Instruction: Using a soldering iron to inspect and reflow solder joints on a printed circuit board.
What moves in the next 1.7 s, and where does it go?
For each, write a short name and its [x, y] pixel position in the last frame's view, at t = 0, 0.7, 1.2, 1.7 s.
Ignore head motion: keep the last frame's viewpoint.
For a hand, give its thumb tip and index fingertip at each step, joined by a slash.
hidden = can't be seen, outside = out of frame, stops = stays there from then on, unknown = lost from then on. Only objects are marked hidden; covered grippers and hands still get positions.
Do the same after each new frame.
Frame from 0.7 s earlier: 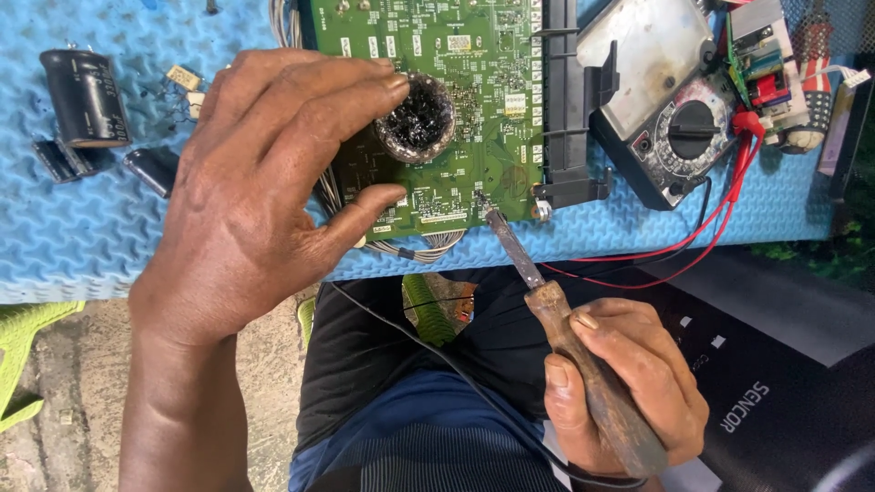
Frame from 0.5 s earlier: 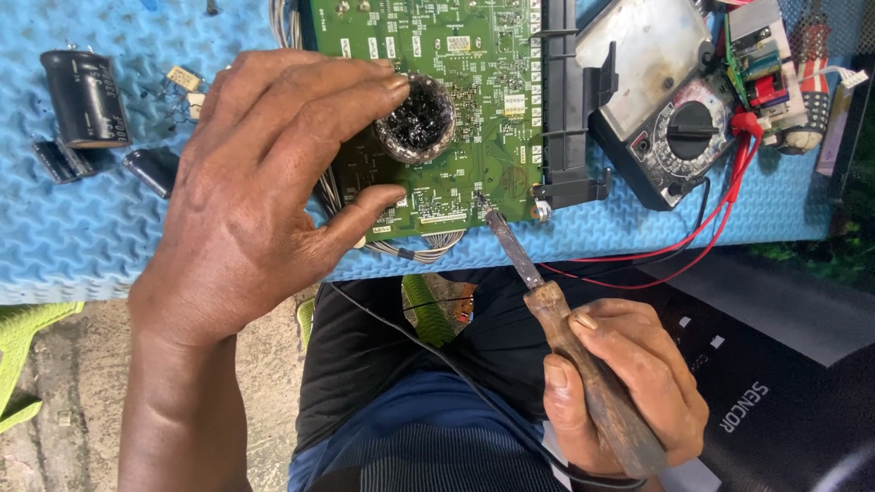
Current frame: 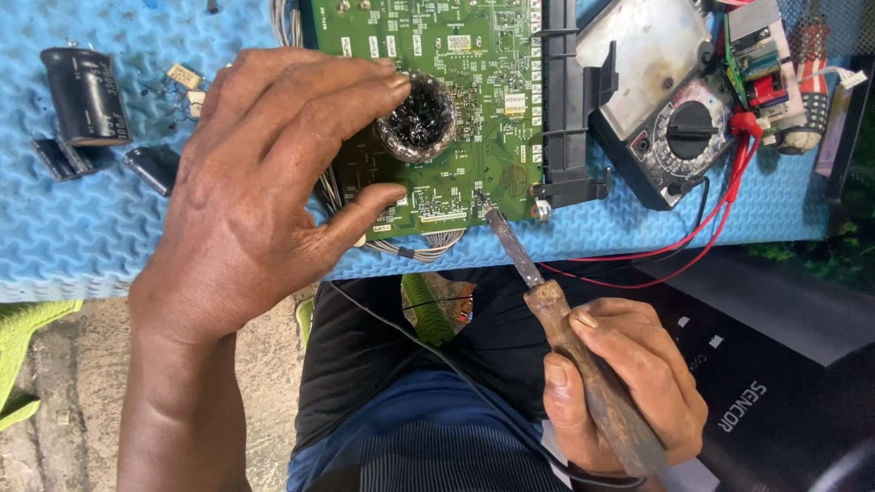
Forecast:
wooden-handled soldering iron: [567, 335] [544, 349] [514, 356] [508, 354]
right hand: [555, 363]/[584, 335] [528, 372]/[556, 350] [492, 372]/[523, 355] [486, 373]/[520, 355]

